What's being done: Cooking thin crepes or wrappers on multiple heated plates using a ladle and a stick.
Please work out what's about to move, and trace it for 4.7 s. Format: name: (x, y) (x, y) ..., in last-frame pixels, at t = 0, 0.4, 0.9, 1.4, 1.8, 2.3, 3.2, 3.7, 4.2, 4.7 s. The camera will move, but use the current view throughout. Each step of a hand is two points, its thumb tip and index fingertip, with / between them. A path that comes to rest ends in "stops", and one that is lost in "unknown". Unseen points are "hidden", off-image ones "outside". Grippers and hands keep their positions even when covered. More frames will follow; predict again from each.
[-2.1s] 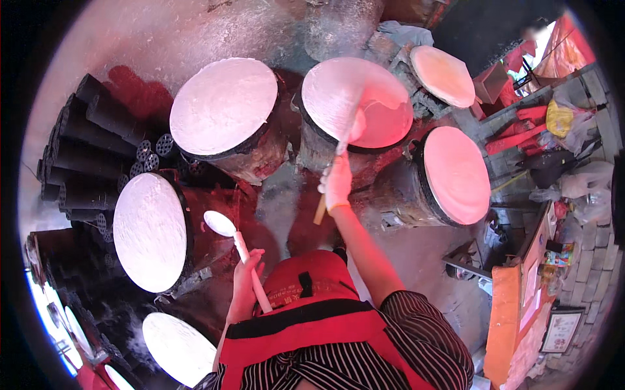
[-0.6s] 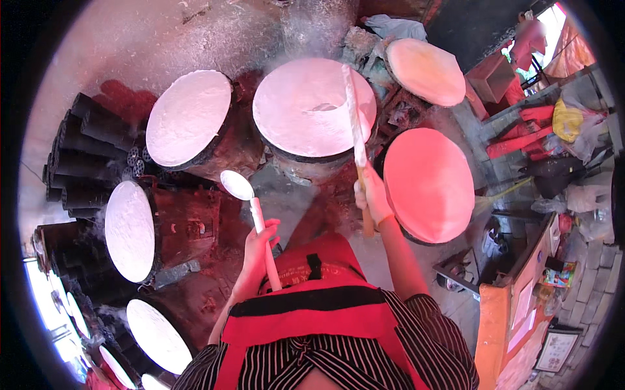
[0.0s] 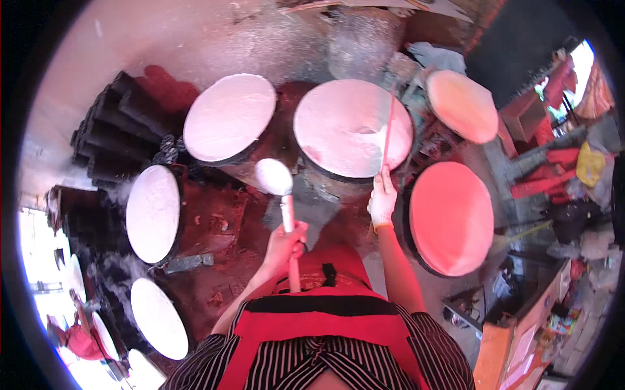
metal ladle with wooden handle: (288, 214) (288, 210) (299, 186) (296, 166) (253, 220) (264, 229) (326, 240) (320, 247) (313, 185) (312, 169)
long wooden spreading stick: (386, 156) (367, 168) (367, 182) (370, 172) (370, 173) (385, 189) (407, 201) (466, 129) (537, 124) (497, 153)
thin cooked crepe: (451, 217) (451, 217) (451, 217) (451, 217) (451, 217) (451, 217) (457, 217) (487, 182) (478, 95) (462, 106)
left hand: (304, 226)/(302, 226) (293, 216)/(293, 219) (305, 189)/(303, 191) (304, 160)/(309, 160) (260, 223)/(257, 226) (269, 233)/(268, 235) (327, 238)/(333, 238) (320, 243)/(327, 242) (313, 185)/(320, 184) (309, 170)/(317, 169)
right hand: (379, 176)/(381, 168) (370, 185)/(372, 175) (375, 210)/(376, 198) (362, 199)/(363, 189) (362, 201)/(371, 189) (384, 234)/(393, 225) (435, 252)/(438, 246) (507, 181)/(508, 179) (517, 117)/(516, 120) (486, 142)/(481, 147)

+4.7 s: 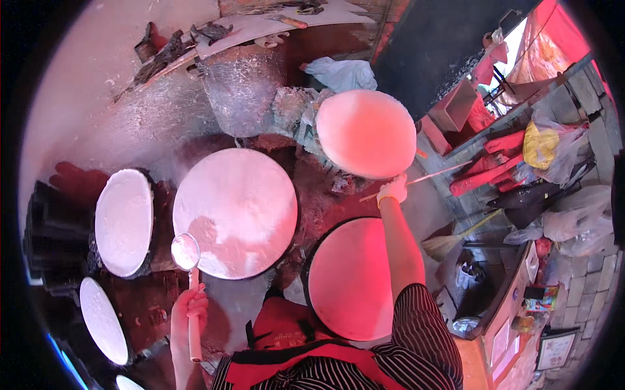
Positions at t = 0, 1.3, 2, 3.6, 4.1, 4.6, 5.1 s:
metal ladle with wooden handle: (194, 287) outside outside outside (419, 297) (407, 281) (331, 365)
long wooden spreading stick: (418, 180) outside outside (385, 330) (437, 274) (399, 269) (394, 287)
left hand: (192, 289)/(199, 285) outside outside outside (419, 308)/(413, 301) (413, 278)/(412, 271) (344, 363)/(342, 368)
right hand: (403, 171)/(397, 178) outside outside (434, 333)/(421, 330) (452, 290)/(444, 278) (406, 289)/(403, 273) (393, 302)/(392, 287)

